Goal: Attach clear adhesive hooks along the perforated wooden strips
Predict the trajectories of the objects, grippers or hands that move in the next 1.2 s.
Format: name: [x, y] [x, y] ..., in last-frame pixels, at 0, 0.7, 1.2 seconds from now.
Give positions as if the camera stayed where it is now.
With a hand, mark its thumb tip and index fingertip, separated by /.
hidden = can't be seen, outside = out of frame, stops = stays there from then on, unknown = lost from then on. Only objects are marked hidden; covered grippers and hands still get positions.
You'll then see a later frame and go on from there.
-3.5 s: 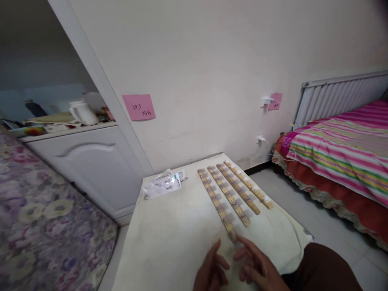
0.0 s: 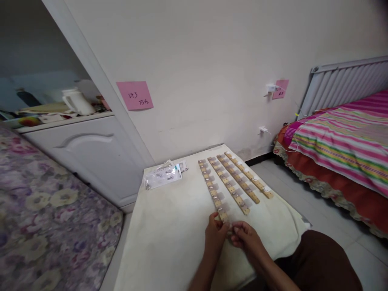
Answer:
left hand: [228, 224]/[220, 215] [221, 217]/[219, 212] [219, 218]/[216, 210]
right hand: [232, 227]/[233, 227] [228, 225]/[231, 226] [220, 224]/[224, 227]

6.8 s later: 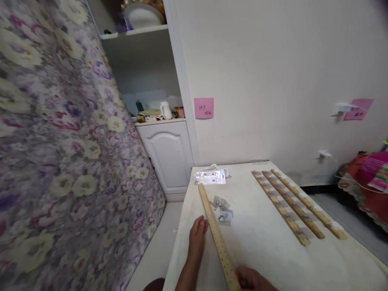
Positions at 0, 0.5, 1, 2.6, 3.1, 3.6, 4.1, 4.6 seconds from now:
perforated wooden strip: hidden [192, 228] [187, 228] [197, 214] stops
perforated wooden strip: hidden hidden hidden [281, 199] [279, 199] [279, 200] [271, 211] [241, 220]
left hand: [203, 220]/[205, 216] [196, 246]/[188, 226] [185, 249]/[183, 228] unknown

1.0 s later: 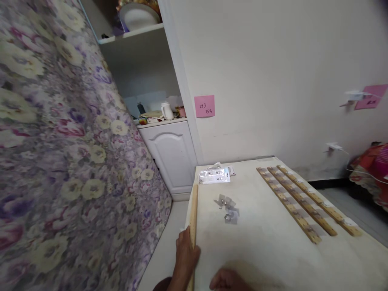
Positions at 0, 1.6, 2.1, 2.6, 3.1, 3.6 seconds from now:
perforated wooden strip: [193, 228] [202, 214] stops
perforated wooden strip: hidden [288, 195] [286, 196] [286, 197] [278, 208] [247, 219]

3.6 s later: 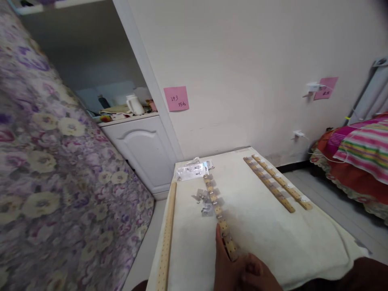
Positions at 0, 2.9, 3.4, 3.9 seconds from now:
perforated wooden strip: [219, 213] hidden hidden [202, 227]
left hand: [245, 258]/[217, 228] [214, 195]/[212, 192] [204, 195]/[208, 191] [176, 238]/[176, 226]

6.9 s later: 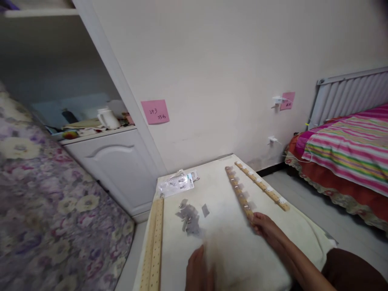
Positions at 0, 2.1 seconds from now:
left hand: [209, 267]/[204, 247] [200, 213]/[195, 206]

